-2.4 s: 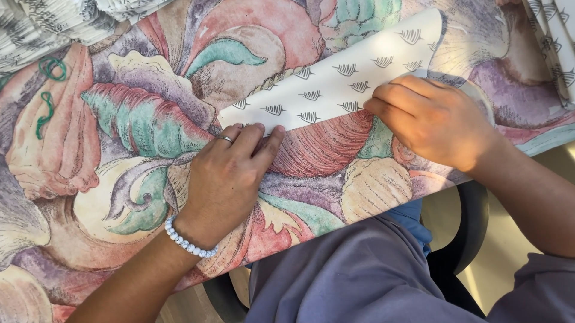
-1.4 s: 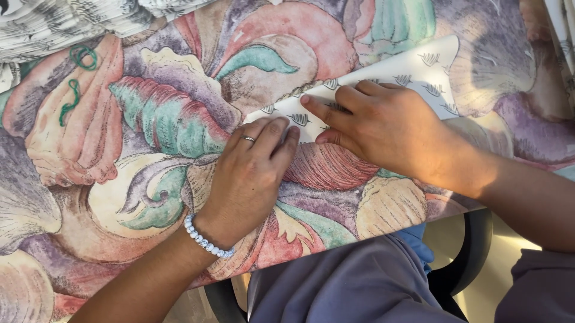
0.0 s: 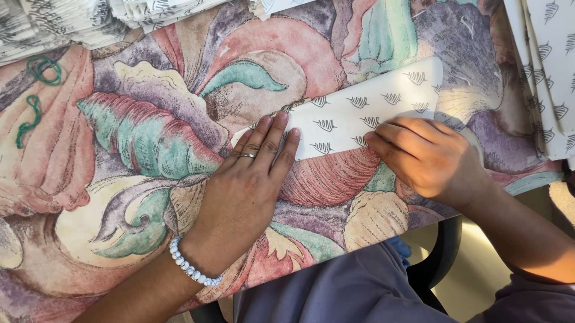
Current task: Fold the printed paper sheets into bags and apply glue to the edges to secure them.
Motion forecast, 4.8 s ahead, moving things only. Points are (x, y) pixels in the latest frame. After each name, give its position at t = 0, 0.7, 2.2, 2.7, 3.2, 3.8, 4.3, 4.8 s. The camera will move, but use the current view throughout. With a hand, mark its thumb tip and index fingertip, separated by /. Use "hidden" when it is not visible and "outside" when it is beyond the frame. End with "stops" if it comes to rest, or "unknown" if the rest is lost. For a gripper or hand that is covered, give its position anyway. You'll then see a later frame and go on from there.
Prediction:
folded leaf-print paper bag: (352, 115) (358, 115) (334, 118) (342, 110) (346, 107) (344, 111) (347, 117) (349, 112)
left hand: (266, 173)/(297, 131) (270, 174)/(305, 134) (277, 167)/(301, 134) (267, 168)/(322, 138) (281, 167)/(326, 142) (271, 164)/(330, 148) (278, 165)/(340, 148) (277, 167)/(341, 150)
right hand: (382, 148)/(371, 138) (382, 147)/(373, 143) (354, 105)/(328, 92) (419, 74)/(403, 60) (406, 136)/(388, 132) (403, 139)/(383, 135) (366, 144)/(360, 95) (402, 81)/(403, 80)

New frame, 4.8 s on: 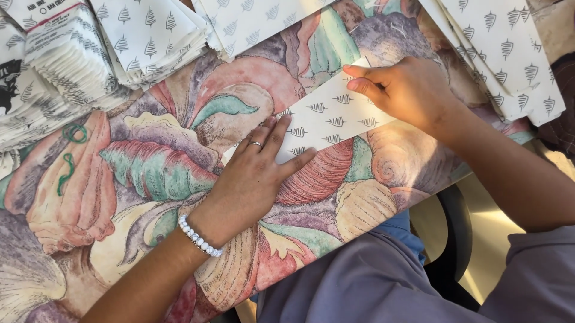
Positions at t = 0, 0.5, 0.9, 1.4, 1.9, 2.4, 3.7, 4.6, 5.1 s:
folded leaf-print paper bag: (316, 118) (317, 110) (316, 110) (315, 112) (317, 108) (300, 109) (481, 36) stops
left hand: (264, 177)/(315, 150) (281, 170)/(314, 149) (282, 176)/(313, 151) (275, 171)/(315, 151) (288, 174)/(311, 152) (287, 129)/(279, 118) (259, 30)/(249, 8) (245, 47)/(242, 11) (250, 48)/outside
right hand: (354, 84)/(358, 84) (381, 125)/(357, 129) (389, 142)/(351, 136) (372, 125)/(321, 96) (416, 97)/(367, 71) (412, 130)/(413, 84) (279, 17)/(274, 26) (263, 33)/(257, 20) (263, 26)/(260, 27)

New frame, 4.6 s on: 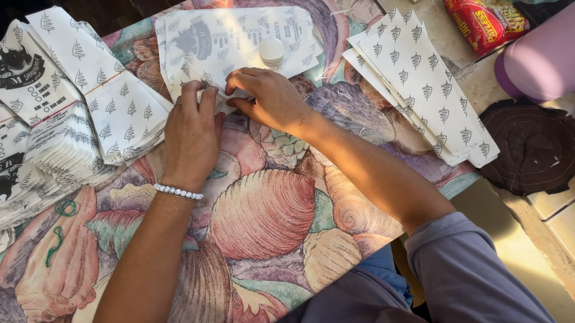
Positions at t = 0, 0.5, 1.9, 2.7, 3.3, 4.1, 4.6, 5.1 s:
white paper sheet with printed logo: (238, 45) (237, 47) (227, 52) (235, 55) (228, 76) (79, 163) (182, 212) (200, 169)
left hand: (221, 115)/(214, 89) (225, 116)/(213, 82) (235, 116)/(224, 92) (230, 104)/(219, 108) (166, 58)/(189, 57) (72, 217)/(35, 172) (141, 205)/(129, 182) (135, 188)/(121, 167)
right hand: (235, 103)/(228, 94) (235, 97)/(233, 97) (237, 71)/(237, 70) (231, 100)/(232, 100) (245, 57)/(247, 43) (262, 91)/(250, 33) (277, 103)/(215, 133) (311, 116)/(252, 100)

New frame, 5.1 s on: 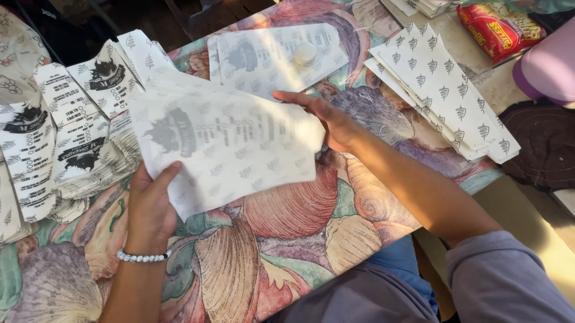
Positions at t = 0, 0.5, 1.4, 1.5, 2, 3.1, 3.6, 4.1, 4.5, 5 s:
white paper sheet with printed logo: (229, 144) (209, 129) (209, 129) (215, 133) (219, 123) (219, 126) (267, 196) (294, 199) (292, 199) (289, 199)
left hand: (176, 163)/(167, 148) (152, 151)/(150, 140) (148, 154)/(151, 169) (155, 153)/(148, 143) (156, 152)/(161, 164) (167, 155)/(163, 142) (198, 213)/(193, 190) (238, 169)/(243, 164) (237, 165)/(243, 161) (224, 167)/(236, 164)
right hand: (319, 100)/(274, 96) (291, 112)/(288, 88) (289, 110)/(293, 67) (288, 115)/(296, 61) (287, 107)/(302, 62) (231, 99)/(225, 84) (263, 148)/(260, 148) (272, 158)/(271, 155) stops

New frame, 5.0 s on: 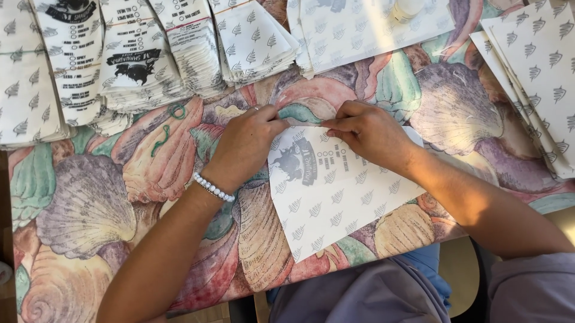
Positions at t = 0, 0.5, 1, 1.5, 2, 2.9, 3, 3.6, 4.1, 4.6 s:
white paper sheet with printed logo: (337, 179) (335, 179) (339, 182) (341, 180) (345, 189) (352, 174) (354, 173) (357, 171) (354, 176) (355, 181)
left hand: (276, 128)/(289, 128) (271, 129)/(281, 131) (280, 135)/(286, 136) (273, 134)/(269, 139) (304, 161)/(315, 133) (311, 154)/(321, 126) (313, 153)/(323, 126) (309, 151)/(333, 121) (311, 153)/(338, 125) (310, 156)/(339, 130)
right hand: (328, 131)/(325, 124) (340, 134)/(329, 130) (345, 140)/(314, 134) (343, 135)/(309, 134) (342, 138)/(325, 146) (423, 130)/(397, 127) (416, 136)/(393, 130) (424, 131)/(368, 121) (419, 133)/(363, 131) (416, 139)/(372, 133)

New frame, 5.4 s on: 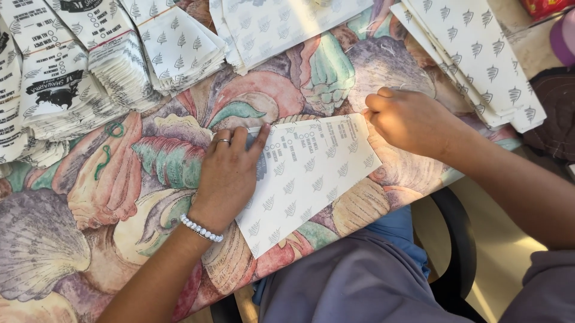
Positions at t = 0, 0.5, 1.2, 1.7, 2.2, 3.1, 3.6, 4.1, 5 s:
white paper sheet with printed logo: (296, 170) (289, 176) (283, 176) (283, 170) (277, 171) (275, 169) (278, 169) (266, 162) (266, 164)
left hand: (246, 155)/(265, 132) (248, 153)/(262, 129) (265, 158)/(267, 127) (262, 155)/(260, 128) (244, 149)/(246, 127) (250, 145)/(248, 124) (246, 145)/(248, 125) (238, 133)/(233, 114) (270, 131)/(260, 106)
right hand: (379, 116)/(387, 119) (303, 138)/(299, 133) (287, 139)/(284, 134) (337, 132)/(335, 129) (289, 138)/(290, 137) (312, 133)/(309, 128) (305, 136)/(297, 132) (279, 193)/(274, 198) (342, 250)/(333, 241)

